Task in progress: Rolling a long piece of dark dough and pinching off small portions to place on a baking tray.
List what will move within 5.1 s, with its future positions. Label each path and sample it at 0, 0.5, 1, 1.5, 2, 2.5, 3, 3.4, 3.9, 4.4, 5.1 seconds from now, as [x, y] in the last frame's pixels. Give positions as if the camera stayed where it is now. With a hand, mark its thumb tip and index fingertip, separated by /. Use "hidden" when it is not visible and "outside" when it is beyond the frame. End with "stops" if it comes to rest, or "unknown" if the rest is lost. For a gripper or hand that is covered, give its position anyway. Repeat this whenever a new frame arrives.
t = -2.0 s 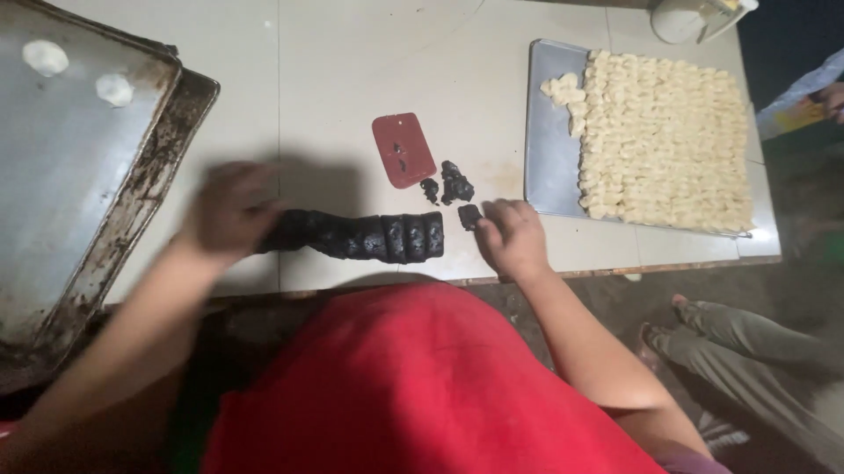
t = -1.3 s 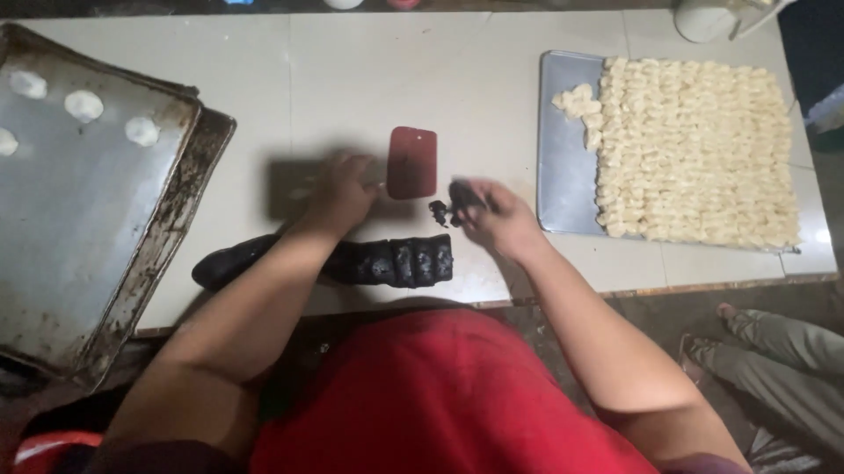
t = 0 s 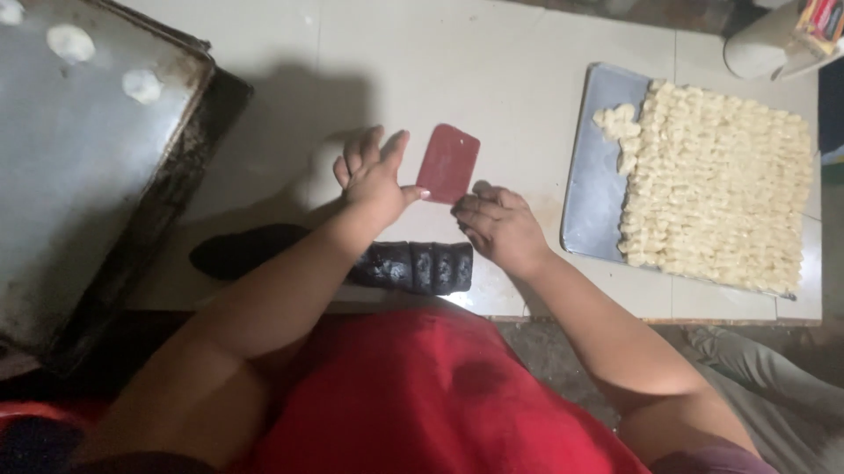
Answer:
small piece of dark dough: hidden [534, 269] [545, 275] [557, 282] [568, 270] [578, 260] [615, 326] [613, 399] [618, 393] [593, 325] [552, 295]
small piece of pale dough: hidden hidden hidden hidden hidden hidden hidden [637, 156] [578, 271] [560, 292] [556, 288]
left hand: [424, 195]/[403, 136] [425, 196]/[401, 137] [420, 196]/[400, 138] [475, 199]/[488, 190] [482, 211]/[484, 204] [491, 210]/[500, 199] [522, 190]/[534, 183] [631, 168]/[634, 150] [584, 275]/[569, 259] [594, 272]/[609, 246] [539, 292]/[548, 270]
right hand: [457, 231]/[454, 219] [529, 265]/[542, 255] [542, 310]/[537, 290] [576, 268]/[561, 260] [585, 254]/[574, 246] [593, 254]/[580, 237] [631, 298]/[609, 310] [623, 394]/[625, 379] [634, 387]/[627, 374] [587, 341]/[598, 305] [539, 305]/[554, 275]

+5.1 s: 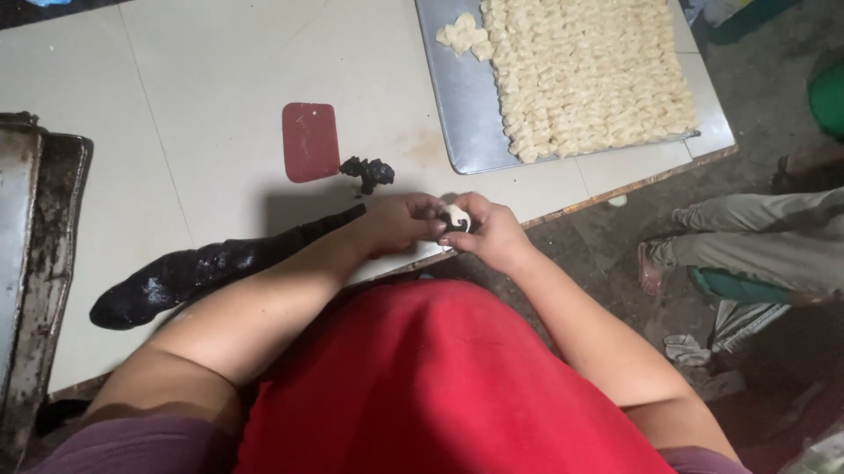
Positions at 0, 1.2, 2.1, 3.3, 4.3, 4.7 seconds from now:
small piece of pale dough: [456, 216] [465, 198] [443, 207] [194, 271] [175, 280] [4, 250]
left hand: [440, 226]/[445, 202] [470, 199]/[470, 194] [415, 226]/[445, 194] [209, 286]/[221, 245] [194, 289]/[192, 248] [55, 253]/[16, 231]
right hand: [444, 238]/[450, 205] [473, 218]/[472, 203] [454, 211]/[453, 197] [427, 331]/[441, 311] [466, 376]/[466, 365] [446, 325]/[450, 314]

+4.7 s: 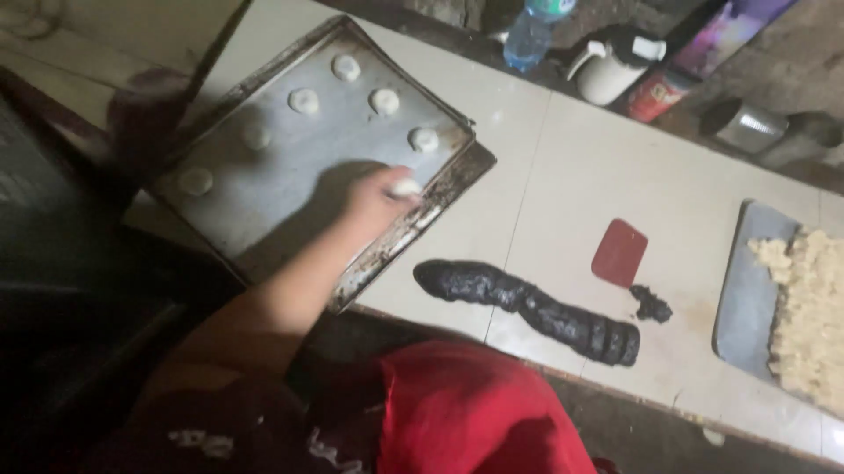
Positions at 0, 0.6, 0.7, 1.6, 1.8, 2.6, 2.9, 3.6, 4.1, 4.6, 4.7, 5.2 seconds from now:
lump of dark dough scraps: [650, 304] [650, 304] [650, 304] [672, 302] [682, 311] [736, 356] hidden hidden hidden [785, 374] [788, 398] outside
small piece of pale dough: [405, 188] [350, 130] [351, 134] [351, 134] [351, 134] hidden hidden hidden hidden hidden hidden hidden
left hand: [416, 206]/[410, 178] [350, 123]/[342, 112] [329, 143]/[332, 126] [546, 302]/[546, 276] [577, 324]/[579, 297] [642, 329]/[639, 307] [625, 324]/[637, 299] [617, 310]/[622, 290] [622, 316]/[624, 291] [672, 327]/[672, 304] [679, 317]/[682, 301] [742, 238]/[755, 228]
right hand: [569, 443]/[568, 433] [590, 473]/[587, 462] [597, 466]/[600, 464] [642, 294]/[660, 291] [643, 308]/[651, 288] [724, 342]/[716, 323] [631, 297]/[640, 286] [641, 347]/[632, 321] [671, 352]/[669, 331] [781, 369]/[767, 354] [786, 390]/[761, 379] outside

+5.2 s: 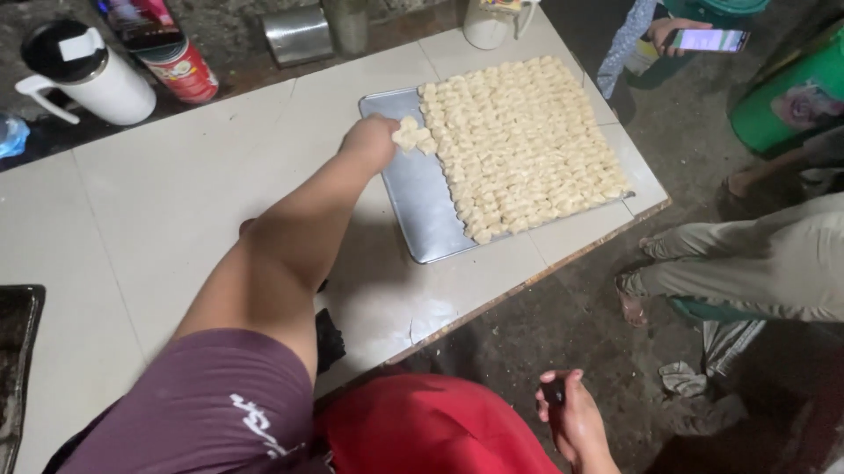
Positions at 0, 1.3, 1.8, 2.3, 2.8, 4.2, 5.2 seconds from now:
lump of dark dough scraps: [554, 391] [386, 300] [380, 309] [384, 314] [398, 291] hidden hidden
small piece of pale dough: [394, 134] [374, 301] [369, 317] [368, 338] [384, 303] [287, 295] outside
left hand: [390, 141]/[398, 122] [385, 275]/[383, 274] [369, 314]/[370, 294] [382, 308]/[388, 290] [395, 292]/[392, 271] [328, 282]/[311, 252] outside
right hand: [580, 368]/[543, 377] [388, 312]/[390, 289] [379, 322]/[373, 295] [386, 334]/[379, 292] [405, 306]/[400, 281] [470, 301]/[469, 289] [361, 348]/[368, 319]

